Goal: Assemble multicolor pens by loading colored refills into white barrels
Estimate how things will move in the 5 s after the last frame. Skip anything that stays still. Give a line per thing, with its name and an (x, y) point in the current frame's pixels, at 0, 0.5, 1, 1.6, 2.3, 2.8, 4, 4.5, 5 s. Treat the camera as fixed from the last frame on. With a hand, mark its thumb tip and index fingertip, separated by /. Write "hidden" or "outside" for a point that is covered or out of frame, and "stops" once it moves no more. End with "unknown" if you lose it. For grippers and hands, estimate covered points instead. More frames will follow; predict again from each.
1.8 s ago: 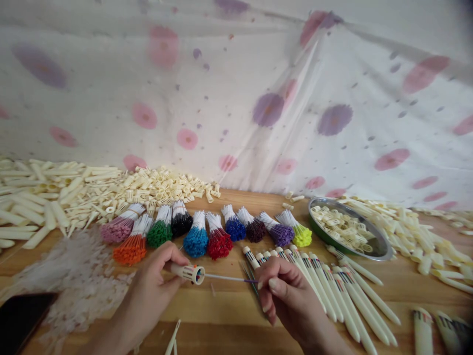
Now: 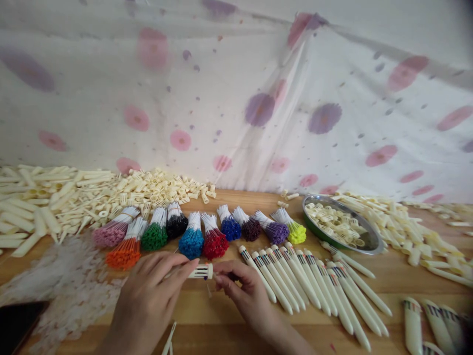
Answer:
white multicolor pen barrel: (197, 271) (196, 273) (190, 265) (195, 274) (200, 281) (197, 280) (194, 277) (204, 295) (205, 297)
purple-tipped refill: (214, 273) (217, 271) (226, 261) (227, 274) (222, 283) (225, 282) hidden hidden hidden
teal tweezers: (250, 288) (250, 288) (250, 288) (250, 288) (250, 288) (250, 288) (248, 257) (239, 285) (237, 286)
left hand: (178, 272)/(197, 263) (180, 269)/(197, 261) (184, 266)/(190, 256) (180, 270)/(195, 262) (185, 277)/(203, 270) (188, 278)/(200, 269) (197, 283)/(198, 269) (201, 304)/(215, 284) (200, 307)/(213, 289)
right hand: (215, 278)/(210, 277) (224, 267)/(224, 275) (244, 259)/(248, 272) (243, 273)/(247, 288) (228, 284)/(221, 276) (253, 277)/(245, 275) (250, 261)/(244, 254) (255, 288)/(243, 283) (259, 293)/(241, 284)

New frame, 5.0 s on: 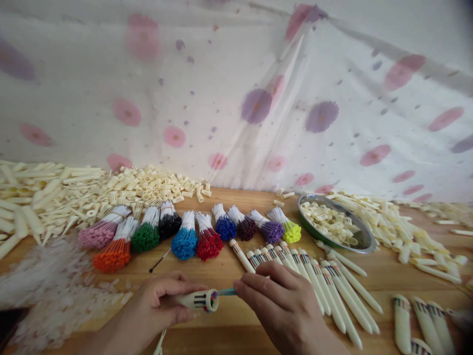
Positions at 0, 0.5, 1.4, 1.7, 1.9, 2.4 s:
left hand: (191, 311)/(205, 292) (191, 315)/(206, 291) (189, 301)/(206, 284) (184, 291)/(200, 276) (178, 293)/(200, 278) (180, 300)/(200, 283)
right hand: (252, 298)/(234, 288) (251, 300)/(235, 291) (235, 286)/(234, 297) (233, 286)/(235, 298) (229, 288)/(232, 303) (234, 293)/(227, 306)

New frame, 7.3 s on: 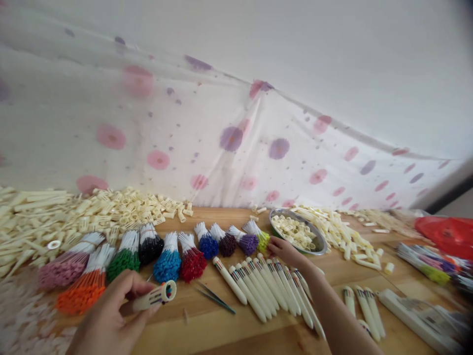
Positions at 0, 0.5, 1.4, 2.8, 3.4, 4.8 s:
white multicolor pen barrel: (152, 299) (156, 295) (166, 301) (176, 314) (157, 296) (178, 308)
yellow-tipped refill: (272, 247) (261, 265) (204, 315) (206, 328) (191, 293) (200, 305)
left hand: (156, 297)/(147, 300) (142, 298)/(154, 293) (145, 299)/(166, 292) (155, 306)/(175, 306) (139, 293)/(158, 284) (162, 308)/(176, 303)
right hand: (262, 248)/(261, 245) (260, 273)/(267, 286) (234, 329)/(241, 331) (240, 338)/(242, 345) (207, 294)/(209, 305) (209, 304)/(201, 304)

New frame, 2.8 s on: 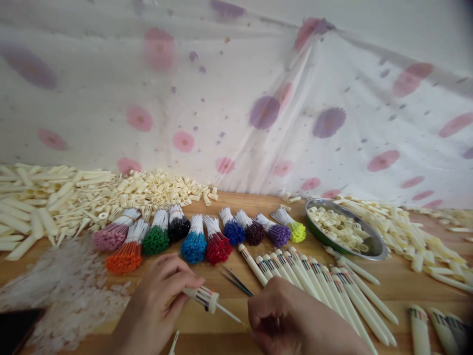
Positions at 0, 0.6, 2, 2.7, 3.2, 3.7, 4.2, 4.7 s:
white multicolor pen barrel: (201, 296) (183, 275) (203, 291) (196, 284) (190, 276) (193, 283) (194, 284) (195, 287)
teal tweezers: (238, 282) (238, 282) (238, 282) (238, 282) (235, 264) (227, 290) stops
yellow-tipped refill: (231, 316) (215, 279) (225, 295) (213, 285) (198, 279) (203, 286) (205, 290) (209, 291)
left hand: (181, 284)/(200, 288) (166, 270)/(183, 264) (187, 288)/(201, 287) (186, 285)/(195, 283) (185, 272)/(186, 273) (182, 280)/(186, 278) (185, 279)/(188, 280) (188, 280)/(191, 283)
right hand: (269, 336)/(272, 347) (233, 284)/(234, 295) (235, 296)/(227, 296) (235, 282)/(236, 277) (239, 269)/(238, 270) (233, 293)/(232, 299) (234, 292)/(231, 301) (236, 296)/(232, 297)

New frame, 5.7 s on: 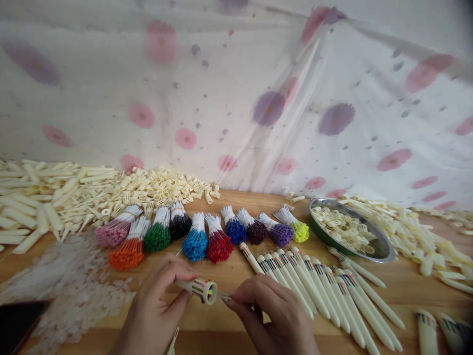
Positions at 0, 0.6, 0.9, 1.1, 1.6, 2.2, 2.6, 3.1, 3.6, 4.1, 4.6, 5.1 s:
white multicolor pen barrel: (199, 289) (202, 294) (204, 293) (208, 295) (207, 297) (198, 284) (178, 289) (187, 284) (184, 282) (134, 242) (161, 258) (175, 278)
teal tweezers: (225, 298) (228, 300) (232, 300) (233, 301) (228, 303) (236, 294) (227, 277) (234, 276) stops
white pen cap with stem: hidden hidden hidden hidden hidden hidden hidden outside outside outside (222, 268) (214, 305)
left hand: (183, 284)/(194, 285) (202, 291)/(204, 286) (203, 289)/(206, 287) (197, 288)/(208, 287) (189, 286)/(206, 286) (176, 282)/(193, 278) (193, 279)/(177, 278) (184, 277)/(181, 280) (174, 276)/(177, 280) (136, 248)/(125, 245) (163, 267)/(167, 258) (181, 282)/(191, 275)
right hand: (234, 293)/(236, 308) (243, 299)/(238, 313) (246, 298)/(238, 315) (246, 300)/(239, 314) (247, 303)/(237, 312) (245, 289)/(240, 289) (236, 280)/(233, 279) (215, 320)/(207, 316) (203, 311)/(181, 292) outside (217, 278)/(216, 272) (221, 318)/(213, 305)

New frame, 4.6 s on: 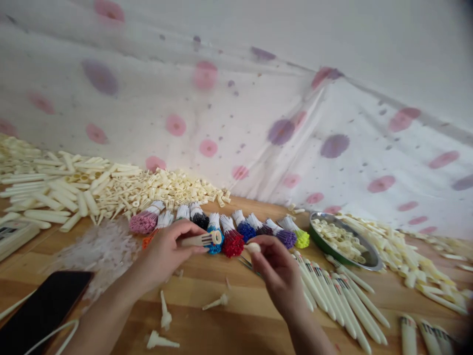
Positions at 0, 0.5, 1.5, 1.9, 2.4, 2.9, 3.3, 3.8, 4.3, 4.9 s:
white multicolor pen barrel: (201, 240) (214, 255) (218, 258) (219, 260) (225, 261) (228, 257) (222, 251) (223, 245) (224, 247) (240, 261)
white pen cap with stem: (253, 248) (255, 267) (245, 253) (246, 255) (248, 256) (248, 250) (248, 245) (250, 244) (252, 243) (250, 236)
left hand: (203, 246)/(206, 240) (218, 259)/(227, 254) (222, 264)/(230, 255) (222, 265)/(230, 257) (222, 267)/(230, 261) (216, 261)/(228, 254) (205, 242)/(199, 264) (210, 247)/(213, 247) (217, 252)/(212, 252) (241, 275)/(235, 288)
right hand: (251, 254)/(248, 252) (263, 272)/(255, 266) (253, 250)/(246, 253) (252, 248)/(254, 266) (251, 249)/(251, 268) (240, 241)/(241, 260) (252, 236)/(256, 254) (253, 232)/(253, 251) (256, 232)/(258, 252) (252, 234)/(239, 239)

